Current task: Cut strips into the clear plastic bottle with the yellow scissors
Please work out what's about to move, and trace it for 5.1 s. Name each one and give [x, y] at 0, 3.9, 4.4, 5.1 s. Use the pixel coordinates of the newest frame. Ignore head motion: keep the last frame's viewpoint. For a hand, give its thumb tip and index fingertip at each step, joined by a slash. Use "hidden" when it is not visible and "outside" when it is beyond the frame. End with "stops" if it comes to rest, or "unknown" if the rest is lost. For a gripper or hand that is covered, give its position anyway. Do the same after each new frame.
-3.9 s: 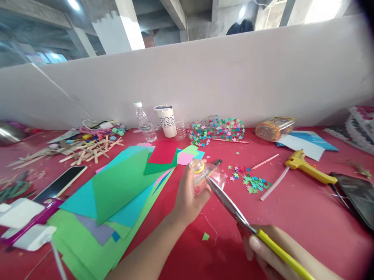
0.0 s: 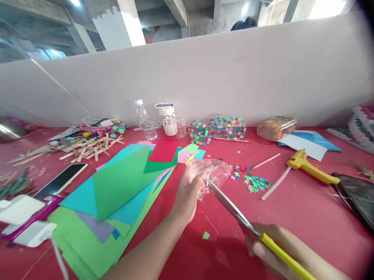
yellow-handled scissors: [255, 233] hidden [257, 221] [253, 224]
left hand: [205, 171]/[206, 162] [204, 181]/[205, 160] [194, 167]/[200, 158] [201, 175]/[208, 163]

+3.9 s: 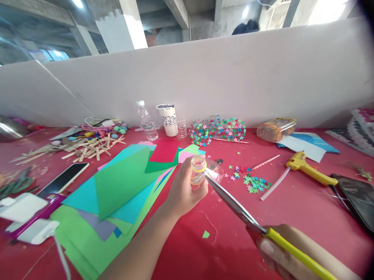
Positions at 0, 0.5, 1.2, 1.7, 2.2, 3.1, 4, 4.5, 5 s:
clear plastic bottle top with yellow neck ring: [204, 173] [204, 170] [209, 174] [208, 176] [205, 173] [209, 174] [212, 177] [209, 175] [209, 174]
left hand: [205, 181]/[205, 160] [194, 167]/[201, 159] [201, 175]/[208, 163] [203, 177]/[210, 166] [196, 162]/[206, 163] [202, 165]/[213, 161] [207, 174]/[215, 167] [205, 172]/[211, 161] [207, 172]/[213, 163]

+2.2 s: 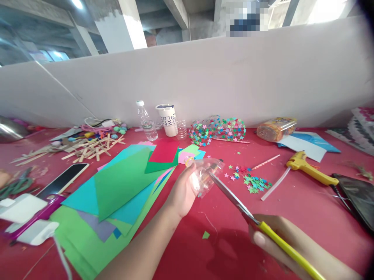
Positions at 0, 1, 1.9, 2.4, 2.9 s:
clear plastic bottle top with yellow neck ring: [205, 173] [209, 175] [212, 177] [209, 175] [209, 175]
left hand: [196, 162]/[206, 163] [202, 165]/[213, 161] [207, 174]/[215, 167] [205, 172]/[211, 161] [207, 172]/[212, 163]

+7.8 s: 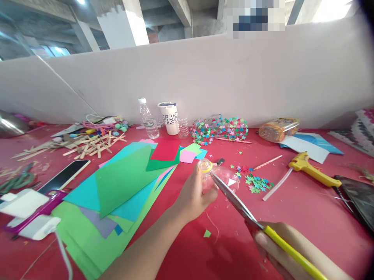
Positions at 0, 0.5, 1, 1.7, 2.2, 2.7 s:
clear plastic bottle top with yellow neck ring: [214, 178] [214, 177] [203, 169] [210, 176] [209, 176] [208, 173]
left hand: [218, 187]/[212, 167] [216, 180]/[211, 164] [199, 167]/[202, 159] [204, 172]/[214, 165] [206, 173]/[213, 166] [207, 172]/[208, 163]

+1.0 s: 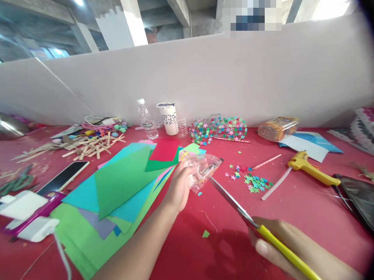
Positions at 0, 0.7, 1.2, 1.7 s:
clear plastic bottle top with yellow neck ring: [202, 170] [208, 176] [208, 176] [207, 173]
left hand: [197, 167]/[201, 159] [202, 172]/[212, 166] [204, 174]/[212, 166] [205, 172]/[206, 163]

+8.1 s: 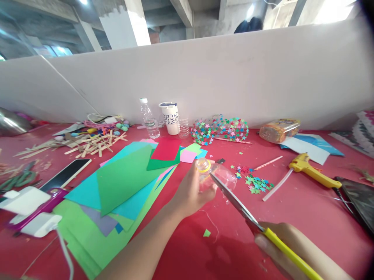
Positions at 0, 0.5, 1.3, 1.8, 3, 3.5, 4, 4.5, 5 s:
clear plastic bottle top with yellow neck ring: [213, 176] [203, 167] [207, 171] [203, 169] [208, 173] [205, 168] [207, 170] [207, 170] [205, 167]
yellow-handled scissors: hidden [260, 219] [254, 222] [253, 224] [253, 223] [254, 225] [255, 227] [255, 228] [257, 231]
left hand: [216, 186]/[209, 163] [202, 167]/[198, 156] [202, 165]/[205, 159] [197, 161]/[199, 159] [203, 172]/[206, 164] [207, 167]/[201, 160] stops

